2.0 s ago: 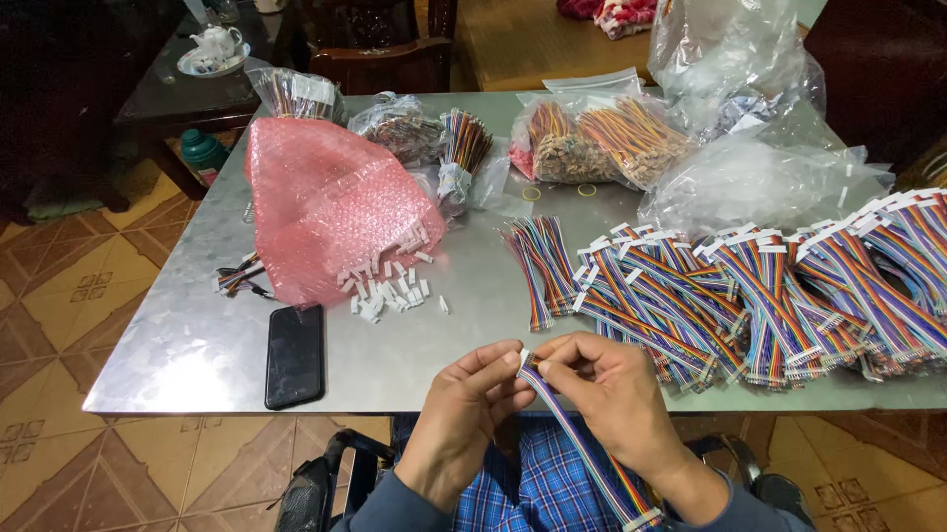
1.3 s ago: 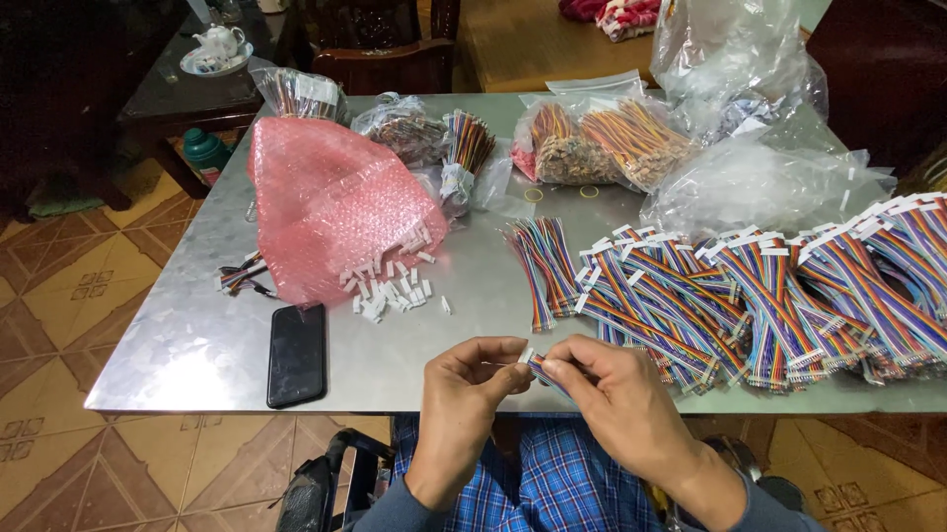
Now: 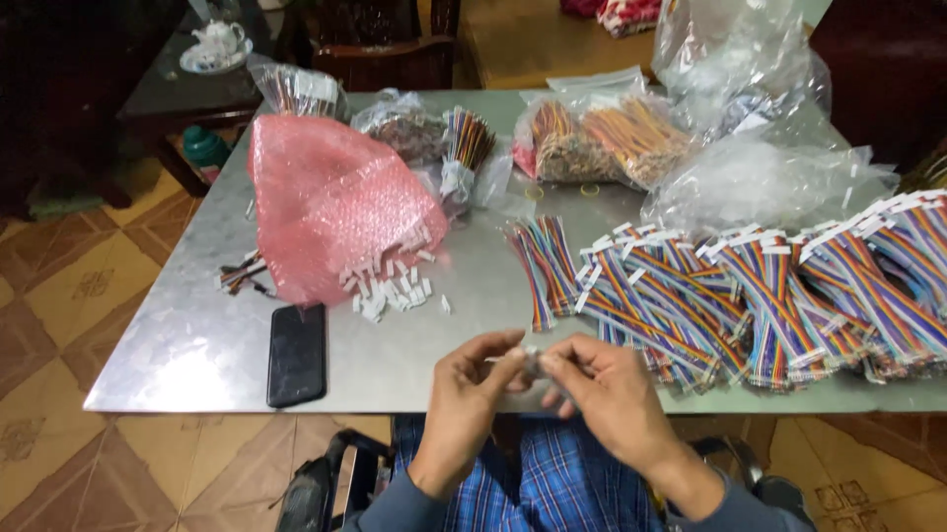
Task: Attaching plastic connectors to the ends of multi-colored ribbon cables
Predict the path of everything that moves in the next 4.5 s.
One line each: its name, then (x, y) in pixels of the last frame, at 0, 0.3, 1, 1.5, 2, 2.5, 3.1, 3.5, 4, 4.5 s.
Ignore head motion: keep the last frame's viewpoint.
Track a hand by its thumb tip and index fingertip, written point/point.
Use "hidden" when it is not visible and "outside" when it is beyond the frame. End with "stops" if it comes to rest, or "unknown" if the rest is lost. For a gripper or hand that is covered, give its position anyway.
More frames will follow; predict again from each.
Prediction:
rainbow ribbon cable with white connector: (545, 372) (562, 399) (593, 287) (591, 293) (588, 301) (584, 310) stops
rainbow ribbon cable: hidden hidden hidden (455, 267) (467, 331) (476, 314) (515, 336) (547, 354) (559, 386) (544, 431)
small bunch of rainbow ribbon cables: (545, 267) (545, 267) (545, 267) (520, 255) stops
left hand: (521, 355)/(529, 349) (505, 343)/(510, 375) (586, 346)/(540, 299) (432, 288)/(439, 269) (451, 367)/(452, 333) (487, 370)/(465, 327) (512, 381)/(484, 333) (530, 391)/(510, 338) (537, 448)/(530, 379) (529, 385)/(524, 377)
right hand: (536, 363)/(532, 376) (527, 371)/(528, 387) (583, 286)/(578, 269) (552, 319)/(527, 294) (557, 304)/(529, 284) (525, 335)/(521, 335) (519, 374)/(520, 384) (522, 389)/(519, 378) (547, 354)/(548, 354) (519, 392)/(539, 410)

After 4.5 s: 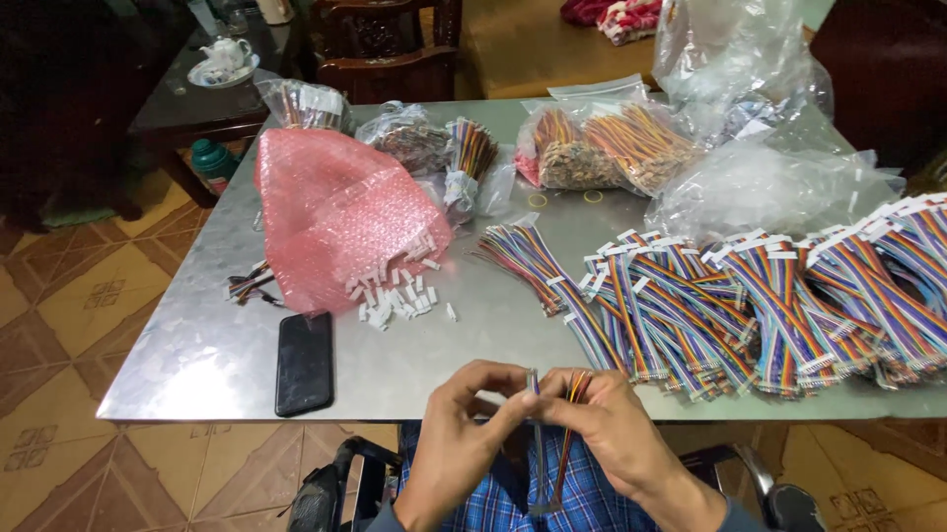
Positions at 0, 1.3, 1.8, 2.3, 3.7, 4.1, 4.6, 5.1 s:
rainbow ribbon cable: (549, 440) (587, 403) (574, 381) (573, 380) (568, 383) (566, 383) stops
white plastic connector: (451, 312) hidden (526, 370) (527, 372) (532, 368) (533, 367) (537, 358) (539, 353)
left hand: (534, 394)/(528, 386) (454, 311)/(449, 313) (522, 372)/(529, 352) (523, 373)/(531, 356) (525, 376)/(537, 355) (526, 375)/(540, 353) (533, 358)/(536, 382) (535, 358)/(541, 375)
right hand: (524, 401)/(545, 419) (546, 381)/(556, 394) (546, 385)/(540, 389) (542, 386)/(547, 401) (539, 387)/(550, 399) (540, 382)/(541, 393) (540, 375)/(542, 394) (540, 370)/(535, 383)

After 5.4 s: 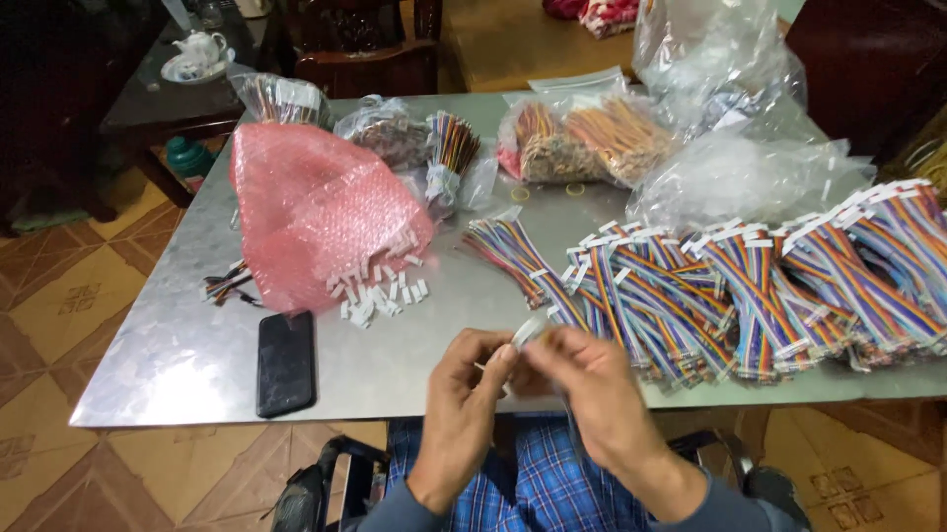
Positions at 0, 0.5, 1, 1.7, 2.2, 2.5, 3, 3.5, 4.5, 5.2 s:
rainbow ribbon cable: (556, 369) (514, 350) (528, 368) (537, 411) (545, 439) (547, 431) (573, 447) (576, 446) (553, 410) (533, 395)
white plastic connector: (528, 330) (502, 256) (527, 284) (505, 345) (503, 359) (502, 367) (500, 381) (503, 378) (508, 367) (506, 363)
left hand: (518, 352)/(520, 349) (538, 404)/(535, 423) (541, 438)/(542, 440) (518, 410)/(479, 348) (523, 378)/(511, 389) (512, 365)/(503, 384) (492, 377)/(501, 367) (497, 373)/(506, 365) (507, 376)/(509, 361) (504, 365)/(509, 358)
right hand: (532, 344)/(522, 348) (517, 393)/(523, 399) (530, 363)/(531, 366) (523, 367)/(533, 380) (521, 400)/(526, 410) (514, 382)/(511, 391) (522, 381)/(519, 390) (520, 383)/(524, 398) (518, 378)/(523, 396) (511, 373)/(508, 390)

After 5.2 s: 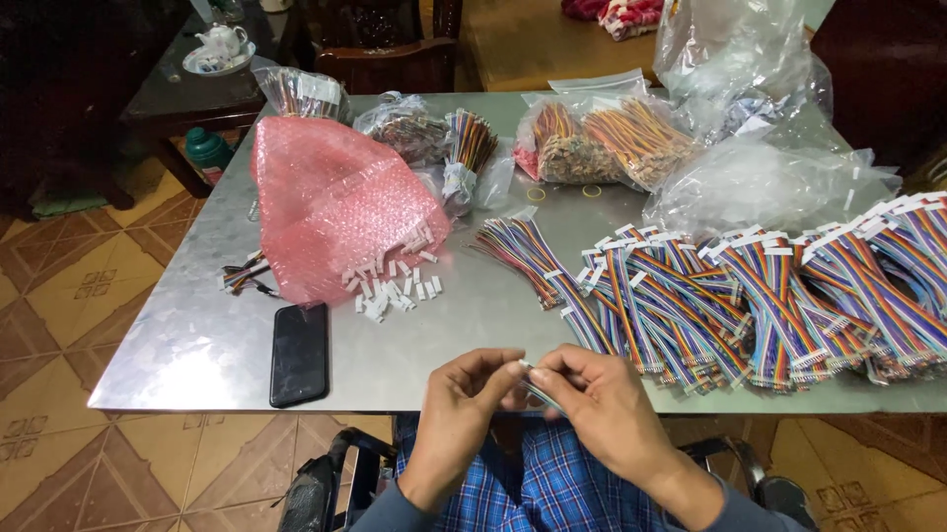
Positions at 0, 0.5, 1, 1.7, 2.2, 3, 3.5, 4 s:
rainbow ribbon cable with white connector: (583, 315) (583, 315) (583, 315) (583, 315) (588, 315) (584, 302) (599, 286) (600, 289)
rainbow ribbon cable: (550, 396) (534, 388) (541, 418) (628, 259) hidden hidden hidden hidden
white plastic connector: (524, 364) (504, 363) (492, 359) hidden hidden hidden hidden hidden
rainbow ribbon cable: hidden hidden hidden hidden hidden hidden (488, 268) (516, 297)
small bunch of rainbow ribbon cables: (521, 256) (521, 256) (521, 256) (521, 256) (517, 236) (523, 266) (524, 279) (524, 279)
left hand: (522, 365)/(526, 359) (501, 356)/(502, 385) (486, 349)/(485, 381) (613, 378)/(610, 311) (547, 291)/(558, 240) (513, 319)/(506, 282) (467, 282)/(475, 288) (514, 332)/(512, 340)
right hand: (530, 374)/(525, 391) (519, 382)/(525, 400) (517, 398)/(523, 423) (628, 274)/(641, 264) (603, 342)/(605, 320) (583, 318)/(592, 283) (584, 299)/(590, 291) (517, 343)/(507, 327)

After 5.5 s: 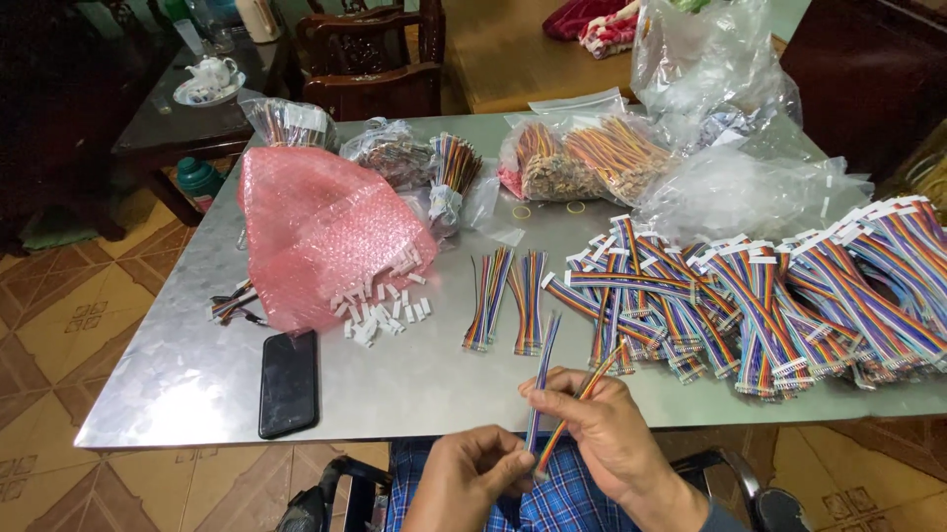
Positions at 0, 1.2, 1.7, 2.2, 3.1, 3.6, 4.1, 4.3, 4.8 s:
rainbow ribbon cable: (552, 402) (568, 459) (579, 445) (581, 433) (556, 392) (556, 396) (587, 440) (591, 441) (563, 394)
left hand: (534, 453)/(530, 464) (525, 403)/(514, 418) (495, 352)/(466, 351) (433, 302)/(432, 301) (503, 380)/(514, 357) (508, 386)/(518, 366) (513, 394)/(523, 372) (516, 402)/(524, 373) (516, 394)/(524, 372)
right hand: (527, 394)/(536, 405) (521, 431)/(543, 444) (532, 394)/(532, 399) (531, 393)/(533, 395) (527, 397)/(528, 411) (528, 401)/(534, 418) stops

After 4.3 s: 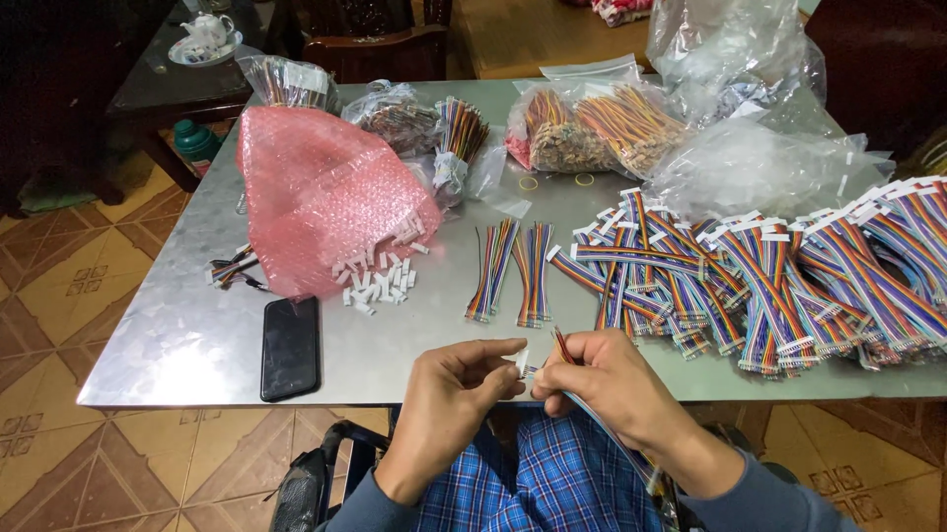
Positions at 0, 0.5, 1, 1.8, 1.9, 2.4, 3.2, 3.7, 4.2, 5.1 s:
rainbow ribbon cable: (592, 412) (565, 366) (583, 399) (561, 366) (565, 366) (575, 392) (583, 409) (577, 399) (560, 363) (556, 360)
left hand: (517, 372)/(527, 344) (518, 364)/(527, 343) (518, 359)/(529, 337) (517, 358)/(529, 336) (518, 361)/(532, 341) (517, 356)/(531, 335) (524, 365)/(530, 332) (527, 366)/(534, 333) (511, 352)/(529, 332) (517, 343)/(516, 375)

